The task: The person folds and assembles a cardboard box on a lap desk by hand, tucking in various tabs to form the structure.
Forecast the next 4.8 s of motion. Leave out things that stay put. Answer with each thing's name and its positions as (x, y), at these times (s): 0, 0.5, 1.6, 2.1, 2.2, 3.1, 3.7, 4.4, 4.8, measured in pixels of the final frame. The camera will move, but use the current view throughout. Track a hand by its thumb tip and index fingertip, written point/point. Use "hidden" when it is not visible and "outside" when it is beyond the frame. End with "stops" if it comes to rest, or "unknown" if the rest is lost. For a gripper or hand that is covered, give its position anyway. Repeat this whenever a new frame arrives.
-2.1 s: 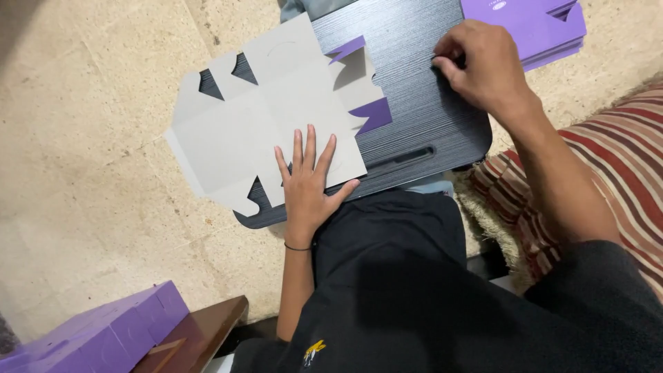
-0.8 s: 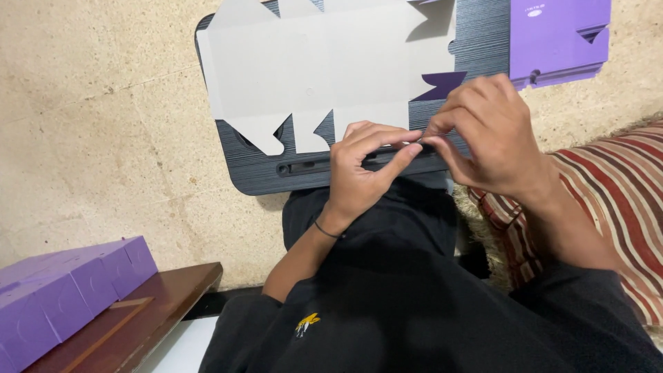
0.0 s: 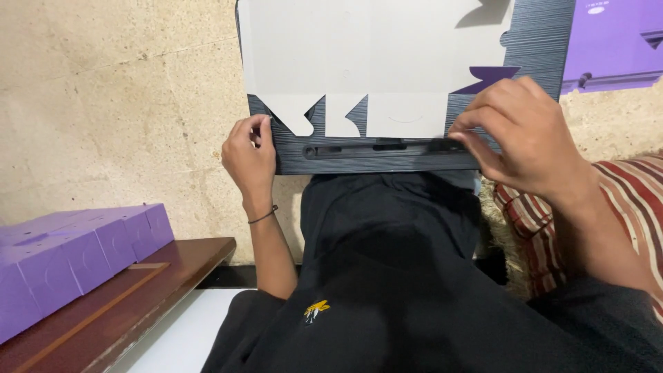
purple and grey folding cardboard box: (371, 47) (371, 47) (378, 49) (388, 61) (389, 64) (398, 69) (398, 69) (405, 58) (394, 70)
left hand: (264, 120)/(268, 121) (269, 123)/(274, 119) (424, 146)/(437, 105) (427, 126)/(438, 112) (428, 104)/(431, 78) (430, 108)/(411, 74) (410, 108)/(408, 64) outside (450, 98)/(445, 52)
right hand: (450, 133)/(461, 124) (458, 123)/(466, 116) (476, 113)/(476, 93) (462, 119)/(464, 113) (467, 110)/(469, 113) (459, 118)/(482, 115) (479, 119)/(479, 103) (487, 113)/(455, 87) (472, 109)/(462, 102)

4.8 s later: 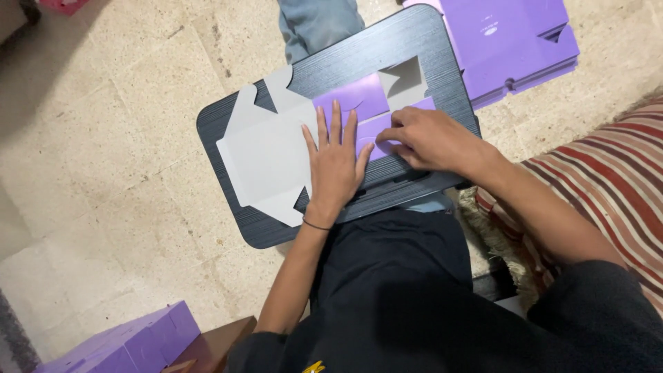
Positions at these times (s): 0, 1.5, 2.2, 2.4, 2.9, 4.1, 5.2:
purple and grey folding cardboard box: (323, 137) (362, 123) (362, 120) (362, 117) (364, 112) (381, 104) (408, 92)
left hand: (374, 144)/(355, 112) (381, 177)/(357, 119) (369, 197)/(354, 157) (353, 192)/(353, 168) (349, 144)/(341, 133) (324, 71)/(301, 50) (356, 158)/(357, 126)
right hand: (395, 147)/(386, 143) (368, 122)/(391, 63) (369, 133)/(360, 99) (368, 133)/(362, 107) (373, 136)/(370, 127) (386, 144)/(375, 141) (401, 133)/(397, 128)

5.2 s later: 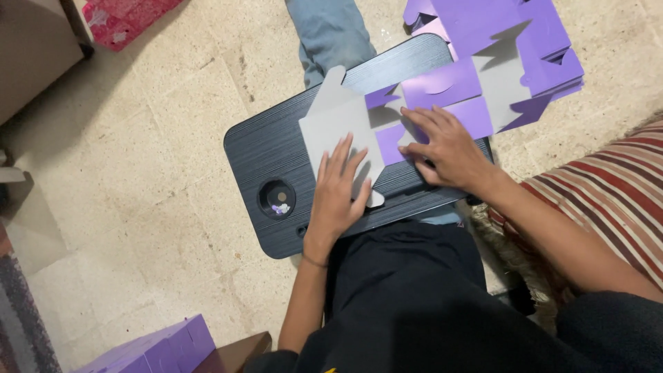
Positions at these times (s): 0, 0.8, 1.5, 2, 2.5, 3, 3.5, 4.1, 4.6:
purple and grey folding cardboard box: (416, 119) (426, 120) (425, 115) (428, 113) (431, 111) (431, 115) (432, 112) (418, 112) (291, 147)
left hand: (368, 181)/(369, 150) (356, 186)/(365, 171) (368, 165)/(311, 152) (339, 171)/(322, 148) (323, 145)/(326, 117) (333, 152)/(323, 130) (352, 172)/(316, 107) (340, 112)/(326, 99) (306, 186)/(286, 180)
right hand: (411, 156)/(407, 152) (399, 150)/(396, 153) (375, 163)/(385, 154) (382, 161)/(380, 154) (390, 161)/(369, 161) (391, 166)/(369, 164) (392, 167)/(368, 165) (390, 171)/(373, 170) (380, 183)/(373, 173)

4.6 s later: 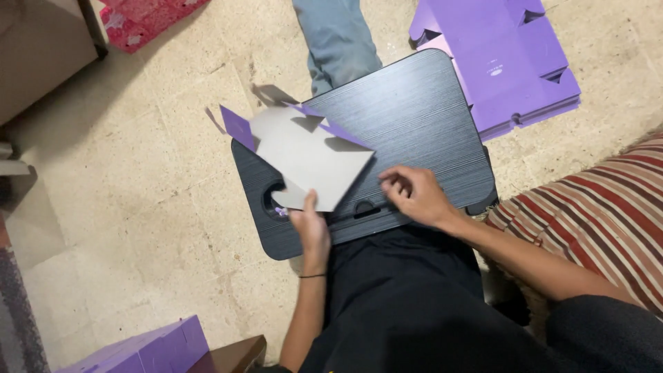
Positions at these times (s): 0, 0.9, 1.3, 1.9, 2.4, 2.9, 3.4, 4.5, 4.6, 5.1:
purple and grey folding cardboard box: (300, 150) (307, 183) (309, 180) (325, 168) (352, 163) (359, 157) (373, 147) (401, 139) (413, 130) (414, 137)
left hand: (314, 189)/(293, 183) (362, 196)/(365, 197) (350, 190)/(365, 199) (361, 193)/(371, 195) (367, 187)/(381, 207) (368, 186)/(379, 195) (338, 190)/(374, 185) (361, 183)/(379, 197) (356, 180)/(375, 196) (377, 193)/(383, 195)
right hand: (386, 189)/(380, 179) (391, 173)/(381, 175) (381, 184)/(385, 196) (397, 167)/(397, 179) (381, 190)/(389, 202) (388, 184)/(394, 198) (404, 174)/(406, 184) (392, 183)/(395, 195) (395, 176)/(396, 189) (396, 176)/(396, 190)

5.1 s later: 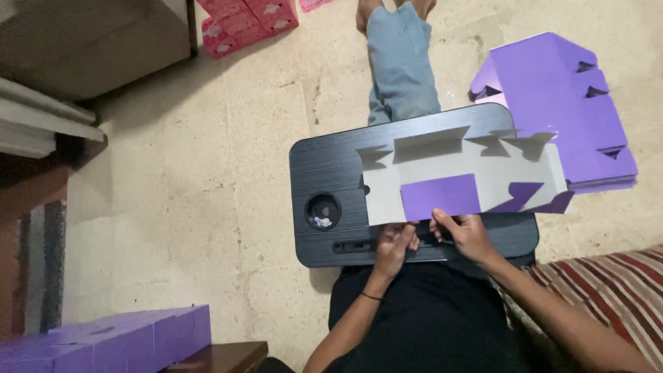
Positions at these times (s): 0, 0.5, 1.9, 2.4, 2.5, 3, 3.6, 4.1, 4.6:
purple and grey folding cardboard box: (461, 178) (461, 179) (465, 181) (396, 197) (366, 188) (360, 186) (373, 183) (372, 188) (381, 185)
left hand: (413, 224)/(419, 227) (406, 219)/(415, 230) (346, 242)/(406, 233) (385, 228)/(384, 236) (367, 217)/(368, 211) (383, 218)/(386, 217) (363, 206)/(358, 193) (382, 209)/(380, 217) (408, 212)/(407, 212)
right hand: (437, 211)/(433, 224) (432, 218)/(430, 228) (445, 210)/(431, 213) (440, 218)/(435, 233) (455, 191)/(437, 200) (445, 220)/(437, 212) (457, 205)/(457, 207) (444, 201)/(444, 196) (441, 206)/(439, 204)

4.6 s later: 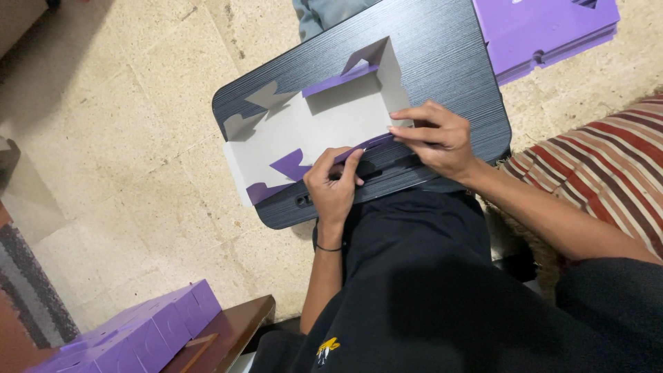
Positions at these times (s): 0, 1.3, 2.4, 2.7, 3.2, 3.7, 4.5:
purple and grey folding cardboard box: (319, 126) (322, 96) (347, 149) (346, 147) (350, 149) (367, 145) (330, 144)
left hand: (359, 149)/(358, 150) (311, 137)/(303, 127) (352, 166)/(312, 143) (356, 167)/(323, 145) (350, 167)/(337, 148) (355, 169)/(356, 153) (309, 191)/(285, 153)
right hand: (395, 132)/(391, 131) (415, 99)/(408, 87) (415, 135)/(413, 132) (413, 135)/(412, 133) (410, 141)/(409, 140) (405, 145)/(406, 143) (459, 80)/(448, 79)

